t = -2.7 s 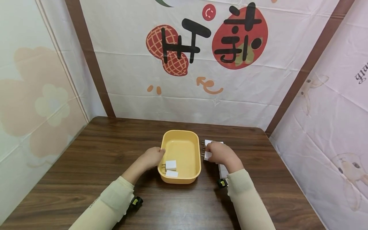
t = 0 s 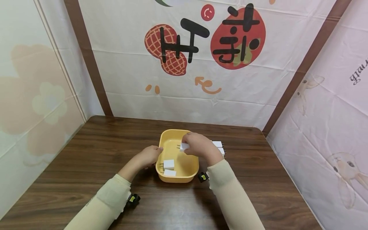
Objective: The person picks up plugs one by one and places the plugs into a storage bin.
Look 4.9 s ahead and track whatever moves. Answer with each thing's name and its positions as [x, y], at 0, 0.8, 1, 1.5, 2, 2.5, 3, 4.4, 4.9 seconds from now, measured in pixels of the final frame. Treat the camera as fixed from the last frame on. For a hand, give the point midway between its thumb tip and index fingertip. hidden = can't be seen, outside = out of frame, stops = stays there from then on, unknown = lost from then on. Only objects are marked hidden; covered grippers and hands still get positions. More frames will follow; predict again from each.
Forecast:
white plug adapter: [185, 147] [176, 147] [173, 148] [170, 148] [170, 148] [168, 148] [168, 152] [169, 152] [169, 156]
right hand: [177, 148] [169, 147] [166, 148] [164, 148] [163, 148] [162, 148] [162, 151] [163, 152] [163, 156]

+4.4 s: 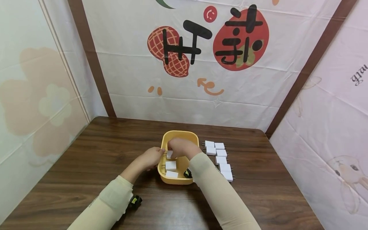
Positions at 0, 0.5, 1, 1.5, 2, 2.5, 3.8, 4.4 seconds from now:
right hand: [163, 154] [164, 157] [164, 156] [166, 154] [165, 149] [170, 148] [180, 152] [193, 143]

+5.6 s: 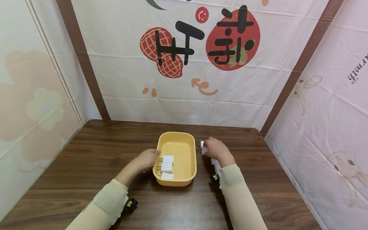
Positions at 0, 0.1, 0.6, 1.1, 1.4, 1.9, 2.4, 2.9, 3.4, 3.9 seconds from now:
white plug adapter: [204, 149] [204, 149] [204, 151] [204, 150] [203, 150] [203, 150] [203, 149] [203, 147] [202, 146] [198, 143]
right hand: [197, 149] [197, 149] [196, 150] [196, 150] [195, 151] [196, 152] [196, 149] [196, 146] [196, 145] [192, 143]

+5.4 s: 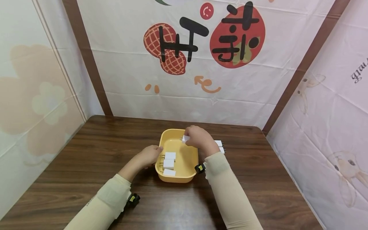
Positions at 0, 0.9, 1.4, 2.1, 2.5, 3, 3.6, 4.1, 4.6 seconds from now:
white plug adapter: [186, 139] [179, 140] [175, 142] [172, 145] [170, 147] stops
right hand: [179, 139] [171, 141] [167, 142] [164, 145] [163, 147] stops

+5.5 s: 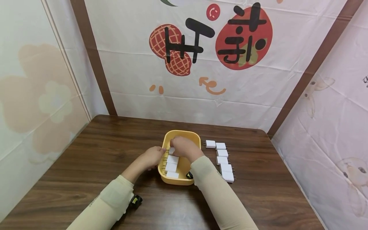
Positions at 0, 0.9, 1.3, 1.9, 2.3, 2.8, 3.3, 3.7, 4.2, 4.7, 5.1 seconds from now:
right hand: [165, 151] [166, 150] [166, 151] [166, 151] [166, 151] [166, 149] [166, 147] [167, 145] [171, 143] [177, 140] [186, 138]

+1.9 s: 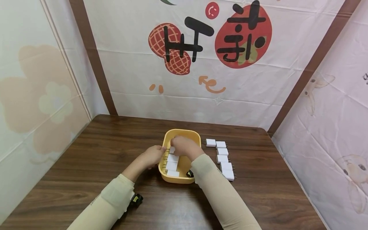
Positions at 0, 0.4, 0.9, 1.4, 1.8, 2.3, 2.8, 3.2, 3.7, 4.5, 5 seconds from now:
right hand: [166, 150] [166, 150] [166, 148] [166, 146] [167, 144] [171, 142] [177, 139] [186, 137] [195, 138] [201, 139] [200, 142]

